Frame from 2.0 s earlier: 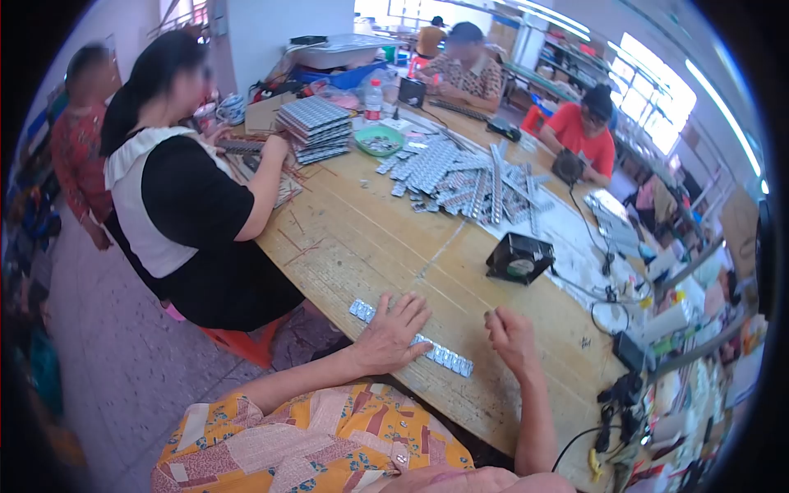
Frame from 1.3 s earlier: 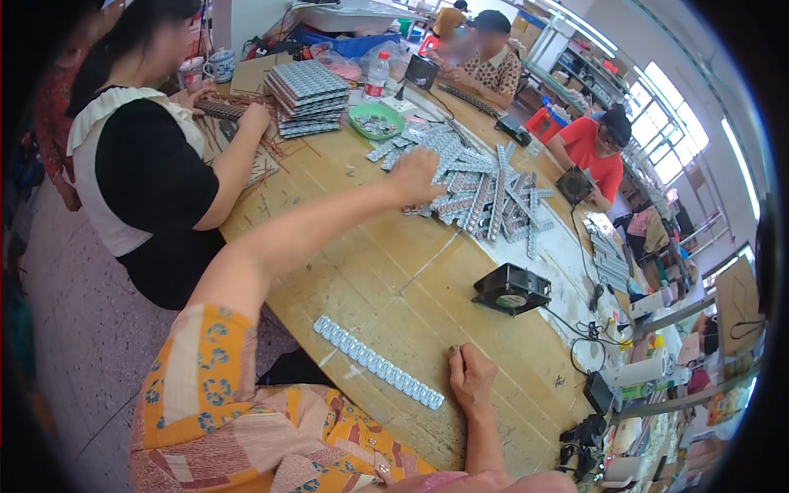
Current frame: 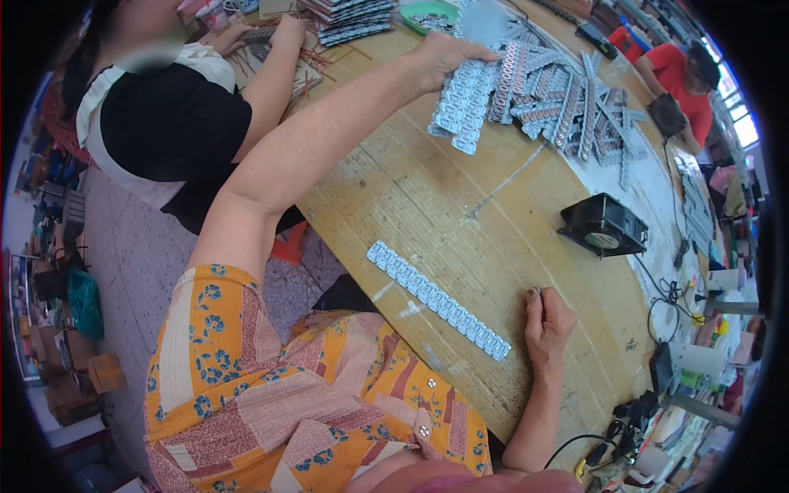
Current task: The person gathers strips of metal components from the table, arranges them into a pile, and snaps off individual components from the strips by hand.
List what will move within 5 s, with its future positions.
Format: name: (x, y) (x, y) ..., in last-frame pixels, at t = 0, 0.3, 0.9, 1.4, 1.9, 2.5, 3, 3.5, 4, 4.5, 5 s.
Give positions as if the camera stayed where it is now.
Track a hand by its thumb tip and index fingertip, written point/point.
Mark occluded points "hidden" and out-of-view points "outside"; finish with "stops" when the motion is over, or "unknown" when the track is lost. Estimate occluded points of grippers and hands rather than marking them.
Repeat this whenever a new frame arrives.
small bunch of silver metal strips: (469, 86) (484, 193) (499, 252) (502, 277) (484, 274) stops
thin bunch of silver metal strips: hidden hidden hidden hidden hidden (502, 66) (511, 89) (517, 110) (550, 279) (539, 283) (517, 288)
left hand: (497, 54)/(494, 55) (498, 178)/(496, 182) (489, 253)/(515, 247) (500, 269)/(507, 259) outside (508, 58)/(497, 57) (514, 75)/(507, 73) (517, 97)/(514, 93) (514, 295)/(519, 279) (515, 292)/(516, 278) (483, 329)/(484, 326)
right hand: (535, 291)/(539, 307) (546, 300)/(536, 309) (504, 316)/(512, 317) (544, 306)/(544, 306) (519, 309)/(527, 309) (520, 307)/(531, 311) (519, 306)/(529, 309) (523, 309)/(532, 314) (561, 322)/(551, 317) (600, 316)/(589, 313) (619, 311)/(610, 304)

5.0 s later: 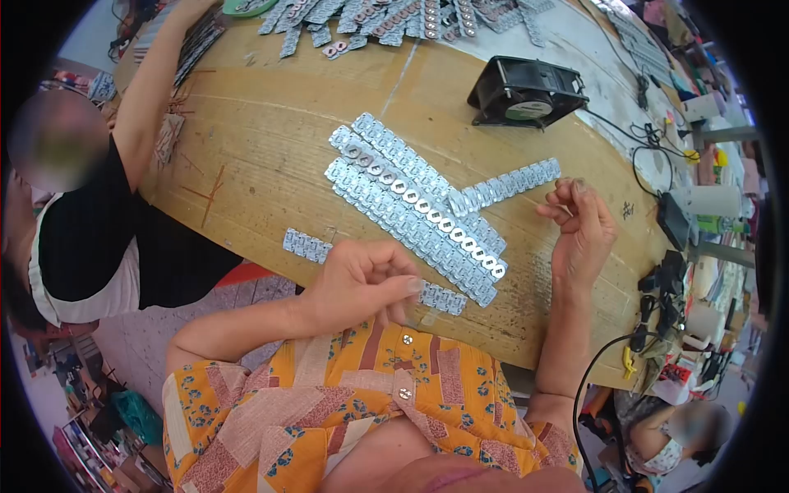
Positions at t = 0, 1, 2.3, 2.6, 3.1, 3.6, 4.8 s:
large bunch of silver metal strips: hidden outside outside outside (299, 12) (291, 151) (412, 262)
left hand: (410, 280)/(414, 274) (396, 117)/(397, 84) outside outside outside (327, 158)/(304, 130) (388, 208)/(390, 190)
right hand: (581, 185)/(567, 181) (570, 190)/(557, 193) (560, 182)/(550, 198) (558, 183)/(551, 197) (556, 180)/(545, 191) (538, 218)/(528, 230) (523, 223)/(494, 225)

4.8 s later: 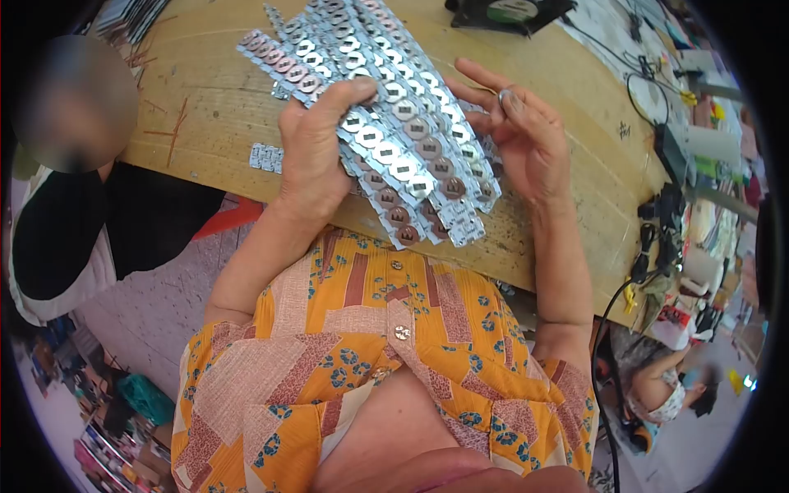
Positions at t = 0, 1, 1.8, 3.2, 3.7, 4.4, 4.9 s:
large bunch of silver metal strips: (388, 117) (341, 67) (320, 81) (299, 121) (328, 126) (358, 141) (359, 136)
silver metal component strip: hidden hidden hidden (456, 91) (466, 96) (465, 111) (479, 122)
left hand: (361, 83)/(364, 72) (365, 70)/(345, 46) (373, 75)/(346, 48) (281, 75)/(313, 51) (292, 76)/(310, 52) (334, 79)/(341, 54) (306, 80)/(357, 32)
right hand: (514, 95)/(481, 98) (513, 115)/(496, 108) (501, 191)/(490, 178) (570, 198)/(558, 196) (568, 193)/(555, 189) (567, 210)/(558, 192) (514, 185)/(477, 181)

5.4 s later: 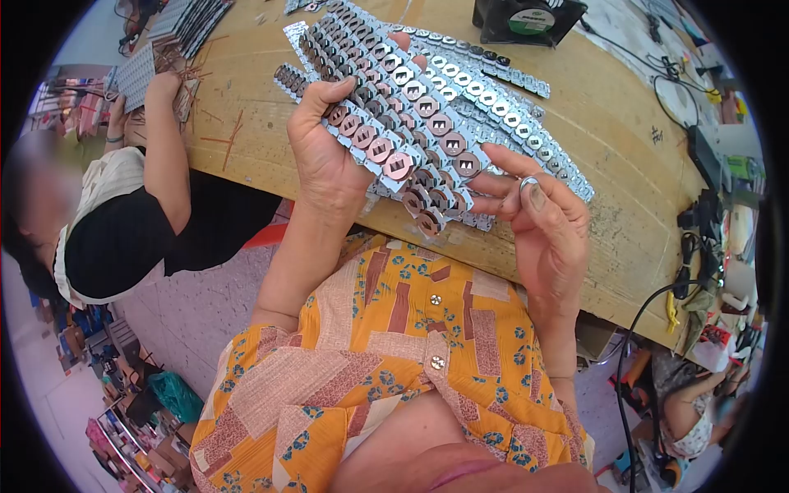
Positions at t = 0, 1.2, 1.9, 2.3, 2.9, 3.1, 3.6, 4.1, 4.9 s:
large bunch of silver metal strips: (388, 113) (382, 135) (421, 106) (451, 117) (440, 149) (445, 151) (442, 152) (406, 153) (406, 153)
silver metal component strip: (413, 89) (464, 79) hidden hidden hidden hidden hidden hidden hidden
silver metal component strip: hidden hidden hidden hidden hidden hidden (514, 113) (484, 96) (492, 84)
left hand: (342, 81)/(383, 38) (364, 91)/(405, 54) (385, 81)/(416, 24) (416, 105)/(456, 67) (424, 133)/(466, 107) (428, 135)/(472, 108) (448, 212)/(477, 125) (430, 235)/(481, 123) (472, 87)/(478, 87)
right hand: (537, 190)/(500, 180) (542, 132)/(529, 123) (532, 178)/(532, 160) (550, 183)/(544, 163) (593, 186)/(576, 177) (597, 187)/(580, 177) (573, 197)/(565, 210) (578, 194)/(583, 199) (585, 203)/(580, 211)

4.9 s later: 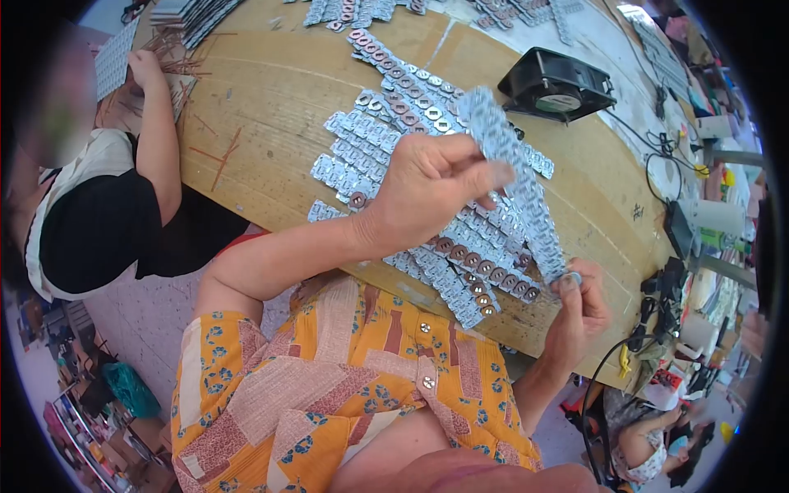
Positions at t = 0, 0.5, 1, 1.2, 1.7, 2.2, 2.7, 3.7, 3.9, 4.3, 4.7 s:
large bunch of silver metal strips: (425, 222) (425, 222) (425, 222) (425, 222) (425, 222) (425, 222) (458, 233) (455, 249) stops
silver metal component strip: (518, 182) (497, 164) (469, 140) (469, 140) (469, 140) hidden hidden hidden hidden hidden hidden
silver metal component strip: (425, 108) (425, 108) (435, 117) (405, 119) (365, 104) (411, 163) hidden hidden hidden hidden hidden
silver metal component strip: (455, 90) (455, 90) (455, 90) (455, 90) (455, 90) (455, 90) (455, 90) (482, 135) (489, 134) (491, 118) (423, 132)
left hand: (501, 184)/(505, 181) (471, 216)/(489, 207) (358, 50)/(366, 38) (309, 49)/(325, 32) (236, 77)/(244, 74) (400, 262)/(448, 209) (476, 284)/(525, 255) (470, 118)/(491, 114) (484, 119)/(518, 114) (467, 89)/(506, 89) (383, 148)/(405, 87)
right hand: (564, 282)/(558, 287) (555, 263)/(550, 266) (558, 254)/(552, 264) (561, 254)/(556, 262) (563, 227)/(564, 229) (569, 219)/(568, 220) (595, 247)/(597, 229) (593, 233)/(590, 224) (595, 256)/(591, 247) (588, 261)/(584, 261) (581, 252)/(577, 255)

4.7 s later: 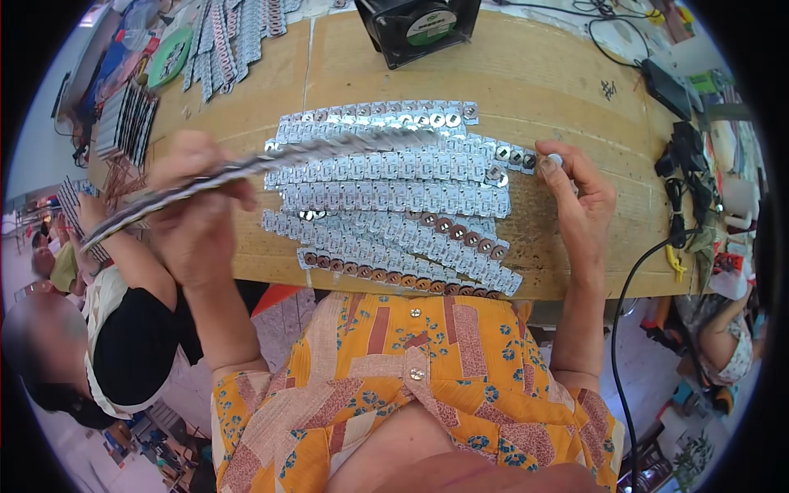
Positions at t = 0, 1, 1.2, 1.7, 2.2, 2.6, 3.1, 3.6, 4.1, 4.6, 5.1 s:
large bunch of silver metal strips: (392, 228) (392, 228) (392, 228) (392, 228) (392, 228) (392, 228) (392, 228) (392, 228) (365, 224) (417, 220) (400, 222)
silver metal component strip: (253, 166) (382, 183) (382, 183) (382, 183) (382, 183) (382, 183) hidden hidden hidden hidden hidden
silver metal component strip: (380, 122) (394, 118) (389, 124) (384, 107) (300, 162) (333, 156) (372, 156) hidden hidden hidden hidden
silver metal component strip: hidden hidden hidden hidden (461, 132) (461, 132) (533, 148) (358, 166) hidden hidden hidden
left hand: (220, 205)/(201, 156) (384, 115)/(393, 95) (386, 119)/(385, 101) (377, 110)/(376, 96) (275, 183)/(261, 169) (238, 191)/(233, 164) (347, 186)/(358, 154) (387, 200)/(409, 175) (368, 297)/(372, 211) (407, 268)/(416, 197) (391, 118)/(391, 107)
right hand: (547, 165)/(546, 171) (492, 208)/(505, 203) (511, 217)/(525, 215) (530, 216)/(540, 218) (559, 208)/(565, 215) (551, 206)/(545, 207) (637, 213)/(632, 199) (424, 362)/(426, 349) (431, 308)/(425, 296) (549, 165)/(520, 114) (538, 96)/(526, 111)

